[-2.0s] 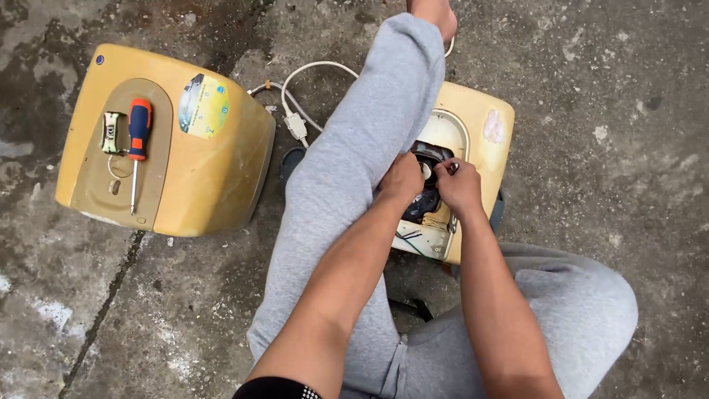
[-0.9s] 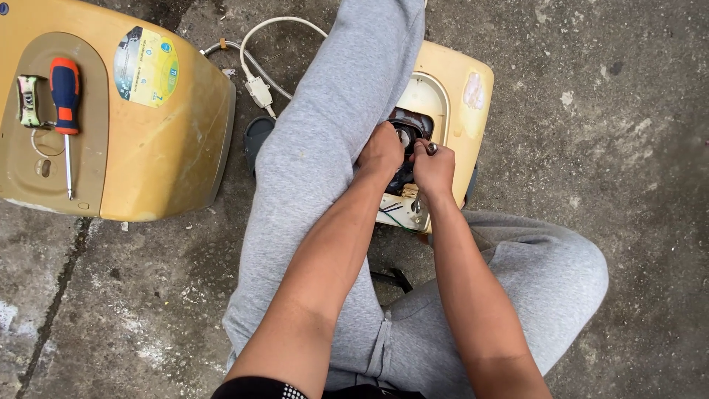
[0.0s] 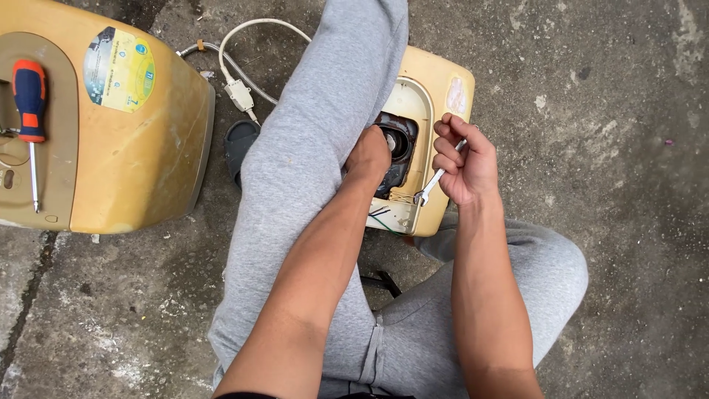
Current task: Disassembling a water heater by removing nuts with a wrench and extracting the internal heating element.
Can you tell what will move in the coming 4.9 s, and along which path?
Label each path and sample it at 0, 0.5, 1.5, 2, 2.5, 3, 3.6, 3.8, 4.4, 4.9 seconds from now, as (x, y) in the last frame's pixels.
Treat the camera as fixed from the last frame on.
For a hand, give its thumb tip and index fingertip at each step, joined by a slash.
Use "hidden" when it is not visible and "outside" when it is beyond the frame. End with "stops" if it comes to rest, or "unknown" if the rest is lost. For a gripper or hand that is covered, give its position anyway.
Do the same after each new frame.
silver combination wrench: (440, 174) (469, 157) (417, 135) (429, 140) (422, 134) (424, 137) (421, 153) (422, 157) (424, 161) (427, 155)
left hand: (379, 143)/(378, 145) (378, 144)/(379, 145) (384, 137)/(378, 142) (380, 135)/(373, 140) (378, 139)/(375, 145) (373, 149)/(373, 154) (374, 158)/(374, 165) (380, 158)/(379, 167) (383, 149)/(393, 162) (388, 143)/(395, 160)
right hand: (452, 122)/(444, 119) (437, 126)/(446, 123) (405, 153)/(396, 151) (395, 148)/(393, 144) (400, 151)/(395, 154) (400, 144)/(395, 143) (399, 152)/(395, 152) (398, 155)/(396, 154) (404, 154)/(398, 153) (404, 144)/(395, 145)

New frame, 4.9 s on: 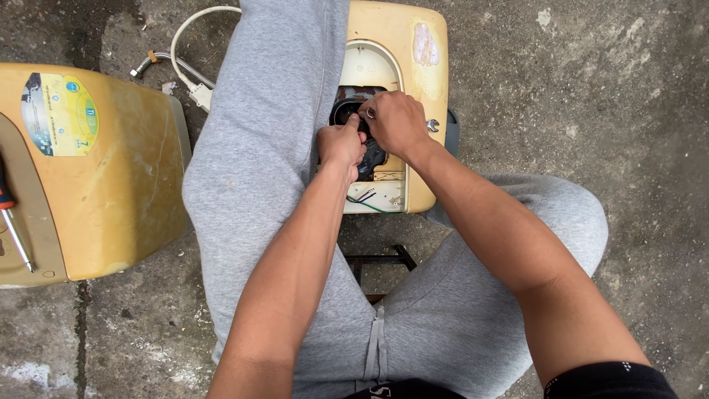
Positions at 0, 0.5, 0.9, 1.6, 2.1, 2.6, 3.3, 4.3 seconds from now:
silver combination wrench: (401, 119) (391, 120) (391, 124) (404, 145) (398, 152) (392, 155) stops
left hand: (354, 116)/(365, 133) (353, 118)/(364, 138) (357, 122)/(365, 144) (360, 124)/(358, 136) (360, 126)/(357, 142) (359, 121)/(363, 142) (357, 119)/(360, 132) (355, 121)/(351, 140)
right hand: (373, 113)/(363, 116) (372, 121)/(359, 116) (375, 129)/(359, 120) (367, 117)/(383, 119) (371, 124)/(381, 125) (375, 116)/(380, 127) (375, 115)/(391, 125) (372, 117)/(383, 131)

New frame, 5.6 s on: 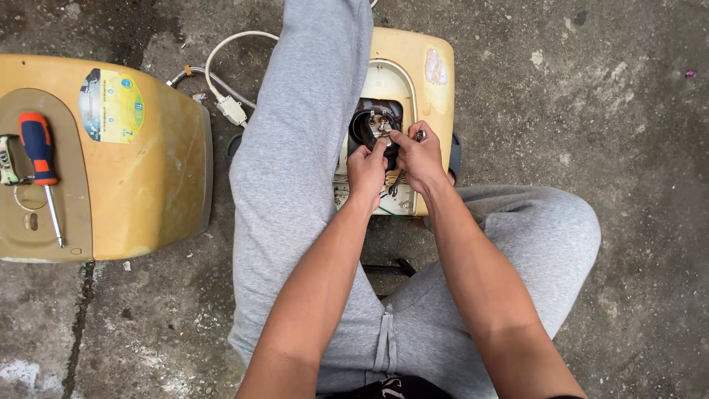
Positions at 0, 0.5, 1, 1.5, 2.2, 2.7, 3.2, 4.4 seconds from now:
silver combination wrench: (407, 164) (416, 141) (405, 106) (426, 137) (429, 120) (417, 126) (378, 102) (369, 135)
coiled heating element with black flange: (380, 126) (377, 112) (369, 100) (386, 118) (395, 120) (387, 124) (344, 105) (338, 127)
left hand: (384, 141)/(383, 158) (389, 120)/(384, 142) (365, 127)/(386, 131) (270, 300)/(303, 280) outside (253, 373)/(270, 342) (208, 50)/(231, 48) (216, 35)/(239, 25)
right hand: (391, 133)/(407, 136) (394, 105)/(410, 108) (375, 76)/(387, 65) (401, 100)/(411, 93) (421, 107)/(424, 99) (399, 107)/(407, 102) (348, 75)/(346, 68) (318, 101)/(324, 98)

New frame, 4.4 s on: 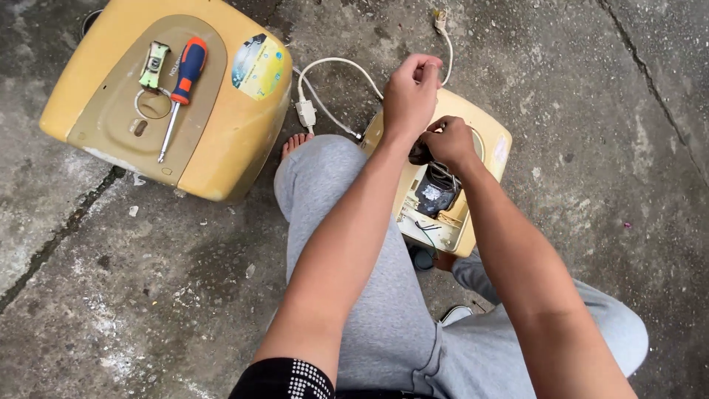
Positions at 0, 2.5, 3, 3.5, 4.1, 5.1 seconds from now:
silver combination wrench: (453, 175) hidden hidden hidden outside (503, 134)
coiled heating element with black flange: (430, 161) outside (475, 385) (464, 372) hidden hidden
right hand: (426, 136)/(427, 135) (470, 398)/outside (452, 374)/(452, 375) (444, 366)/(441, 367) outside (514, 124)/(503, 127)

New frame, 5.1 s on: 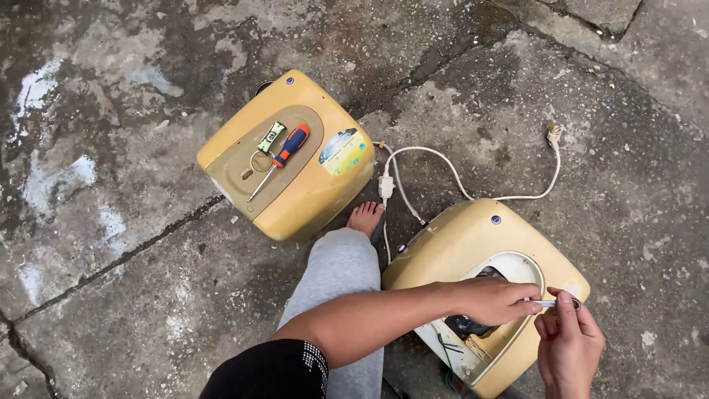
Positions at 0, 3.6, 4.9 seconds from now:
left hand: (538, 309)/(527, 309) outside (374, 318)/(372, 317)

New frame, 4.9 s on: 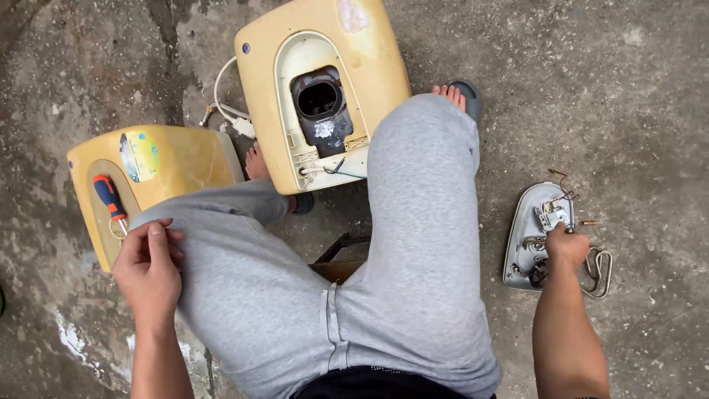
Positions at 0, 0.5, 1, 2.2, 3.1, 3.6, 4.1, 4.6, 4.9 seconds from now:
silver combination wrench: hidden hidden (306, 159) (207, 68) (169, 94) (169, 81) (137, 83) (88, 245) (95, 235)
left hand: (157, 224)/(172, 223) (271, 152)/(283, 158) (260, 158)/(273, 155) (198, 86)/(209, 98) (155, 86)/(167, 85) (157, 97)/(166, 106) (122, 110)/(139, 112) (95, 254)/(103, 250) (99, 253)/(95, 251)
right hand: (562, 220)/(560, 232) (537, 64)/(516, 69) (292, 137)/(313, 166) (313, 149)/(321, 151) (320, 174)/(335, 172) (312, 174)/(330, 175) (319, 177)/(333, 177) (291, 173)/(301, 161) (310, 159)/(315, 144)

